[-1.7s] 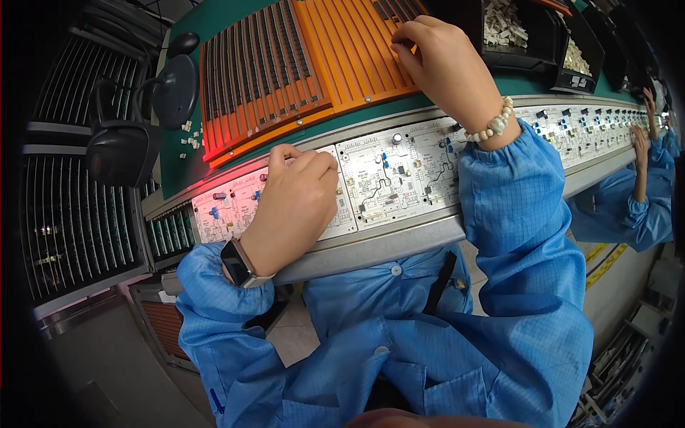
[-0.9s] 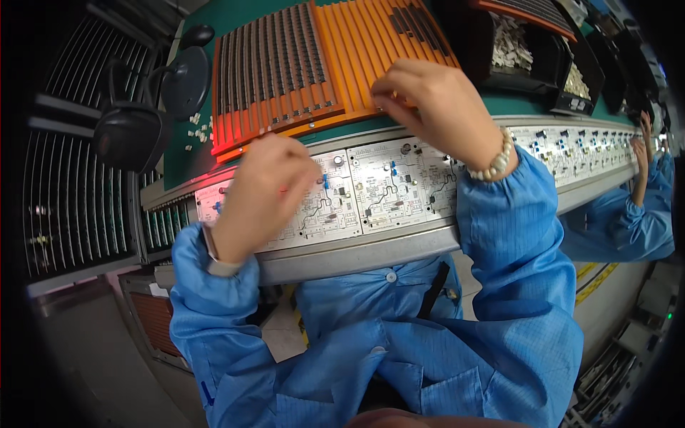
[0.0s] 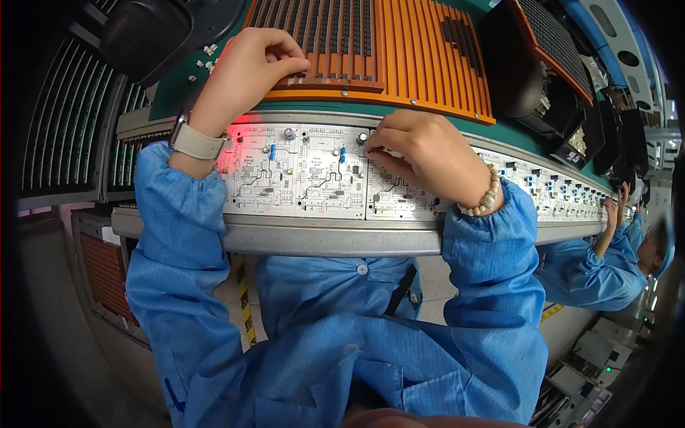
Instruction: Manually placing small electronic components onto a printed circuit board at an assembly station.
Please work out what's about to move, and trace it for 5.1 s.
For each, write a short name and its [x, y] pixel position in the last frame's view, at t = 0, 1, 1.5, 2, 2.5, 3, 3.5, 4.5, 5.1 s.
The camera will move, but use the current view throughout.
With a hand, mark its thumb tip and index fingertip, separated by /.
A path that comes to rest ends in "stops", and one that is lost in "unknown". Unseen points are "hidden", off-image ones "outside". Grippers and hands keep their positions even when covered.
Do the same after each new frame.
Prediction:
small black IC chip: hidden [374, 156] [317, 197] [321, 195] [325, 196] hidden hidden [329, 196] [329, 196]
left hand: [301, 62]/[294, 62] [301, 67]/[298, 66] [308, 48]/[311, 46] [312, 43]/[324, 32] [314, 55]/[331, 40] [311, 66]/[334, 47] [340, 71]/[348, 61] [328, 81]/[343, 71] [325, 103]/[333, 92]
right hand: [377, 156]/[376, 146] [386, 162]/[380, 150] [332, 204]/[330, 194] [334, 202]/[333, 194] [341, 201]/[337, 194] [347, 199]/[336, 190] [357, 199]/[336, 188] [461, 72]/[470, 53] [470, 79]/[467, 62]

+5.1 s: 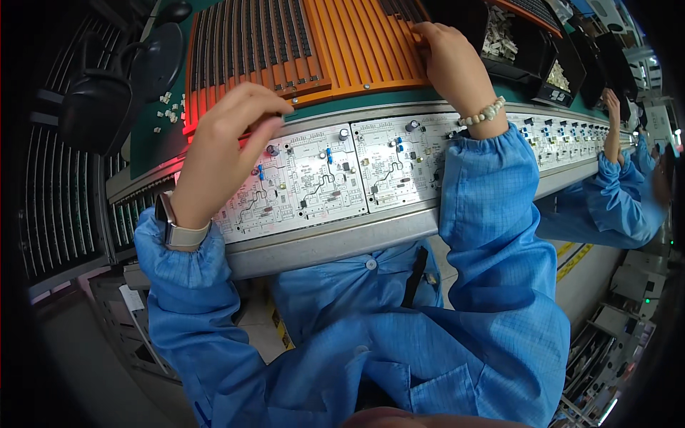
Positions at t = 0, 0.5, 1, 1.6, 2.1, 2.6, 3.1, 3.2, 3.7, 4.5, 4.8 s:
small black IC chip: hidden hidden [272, 172] [278, 187] [273, 183] [284, 178] stops
left hand: [272, 118]/[277, 104] [293, 181]/[299, 164] [265, 184]/[269, 166] [269, 198]/[272, 179] [265, 194]/[262, 180] [276, 189]/[268, 181] [274, 187]/[270, 180] [275, 187]/[270, 181] [266, 200]/[277, 186] [236, 118]/[255, 88] [247, 108]/[261, 76]
right hand: [422, 45]/[415, 29] [426, 49]/[420, 38] [365, 93]/[346, 87] [325, 166]/[306, 151] [324, 166]/[317, 151] [326, 166]/[318, 152] [324, 167]/[316, 151] [322, 168]/[315, 151] [327, 166]/[320, 151] [334, 162]/[329, 151] [337, 165]/[331, 151]

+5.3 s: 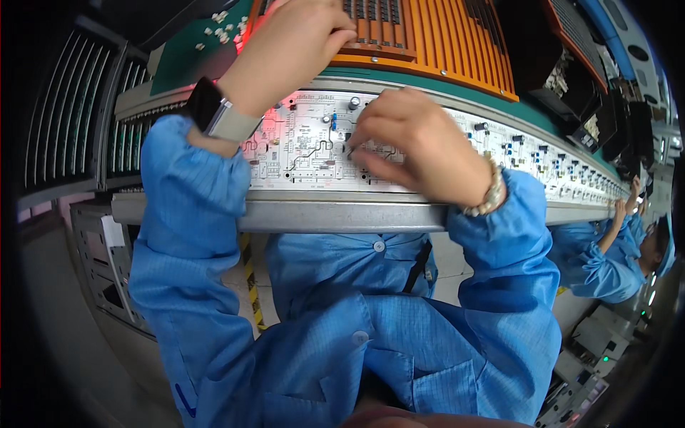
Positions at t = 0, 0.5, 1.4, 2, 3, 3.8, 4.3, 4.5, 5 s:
small black IC chip: [350, 155] [299, 165] [323, 165] stops
left hand: [345, 32]/[349, 19] [353, 25]/[347, 33] [360, 30]/[353, 31] [351, 21]/[356, 8] [276, 146]/[283, 128] [284, 145]/[292, 129] [283, 166]/[298, 134] [255, 150]/[272, 103] [212, 43]/[208, 33]
right hand: [364, 156]/[363, 142] [314, 170]/[316, 162] [438, 74]/[422, 52] [502, 62]/[501, 42] [498, 53]/[505, 49] [454, 53]/[464, 49] [418, 81]/[425, 71] [373, 131]/[377, 118] [374, 155]/[371, 135]

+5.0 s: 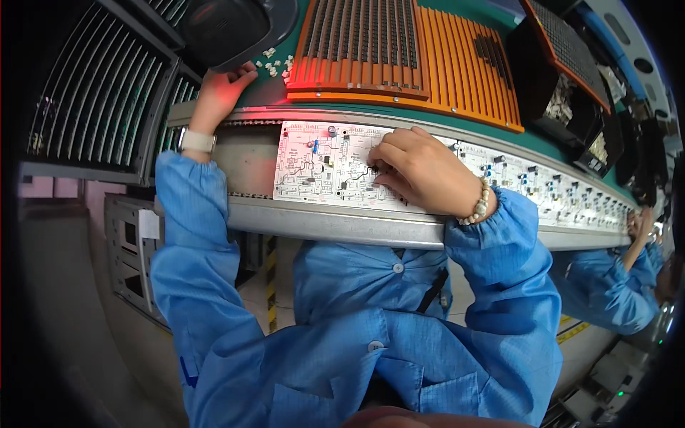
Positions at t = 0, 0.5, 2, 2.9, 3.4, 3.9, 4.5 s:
left hand: [252, 76]/[249, 67] [245, 57]/[243, 52] [250, 45]/[254, 42] [251, 42]/[254, 40] [254, 45]/[256, 42] stops
right hand: [381, 179]/[378, 162] [393, 175]/[389, 162] [308, 173]/[313, 164] [326, 169]/[301, 167] stops

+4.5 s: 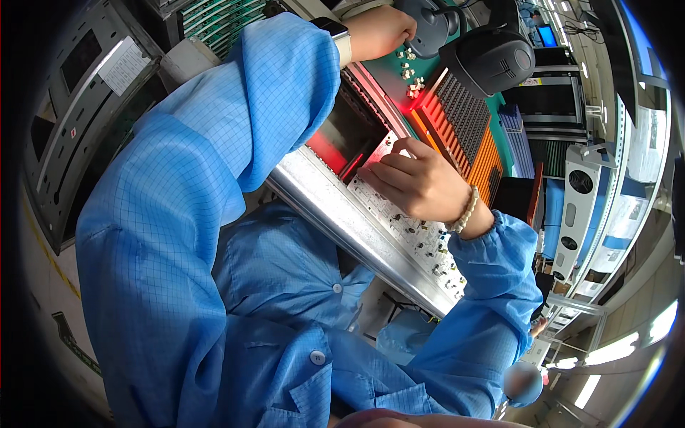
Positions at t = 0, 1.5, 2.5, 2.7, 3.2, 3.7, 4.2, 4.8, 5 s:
small white connector: hidden hidden [503, 245] [512, 253] [487, 253] [455, 252] [413, 251] hidden hidden
left hand: [403, 36]/[404, 33] [349, 3]/outside [422, 222]/[425, 217] [417, 216]/[419, 211] [418, 222]/[422, 218] [383, 86]/[377, 79] [361, 26]/[364, 22] [360, 17]/[362, 12] [361, 19]/[362, 12]
right hand: [383, 186]/[367, 171] [498, 233]/[504, 231] [507, 229]/[510, 229] [520, 238]/[518, 242] [453, 244]/[453, 234] [412, 250]/[417, 246] [412, 256]/[415, 249] [489, 224]/[501, 225] [480, 222]/[496, 221]

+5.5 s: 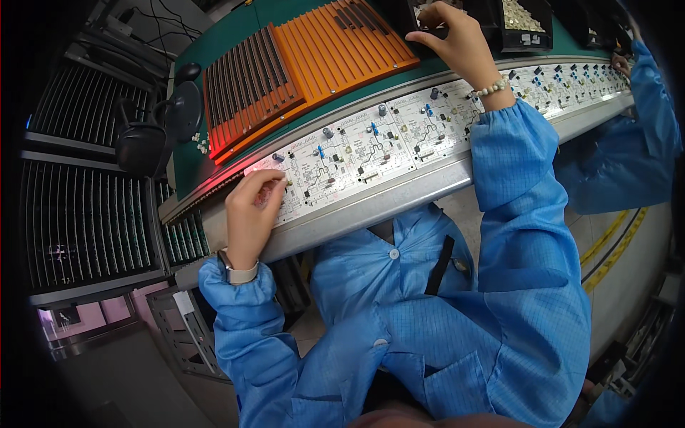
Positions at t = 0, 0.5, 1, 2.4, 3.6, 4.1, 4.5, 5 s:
small white connector: hidden hidden [418, 25] [343, 172] hidden hidden hidden hidden
small white connector: hidden hidden hidden hidden hidden hidden outside [420, 106]
left hand: [278, 185]/[275, 177] [294, 177]/[291, 172] [239, 169]/[235, 168] [200, 146]/[197, 142] [262, 188]/[261, 182] [248, 210]/[238, 194] [210, 246]/[209, 237] [220, 273]/[201, 255]
right hand: [408, 38]/[422, 21] [412, 39]/[418, 18] [424, 17]/[422, 2] [336, 194]/[327, 186] [432, 12]/[430, 6] [429, 11]/[430, 5] [442, 8]/outside [390, 108]/[383, 96]

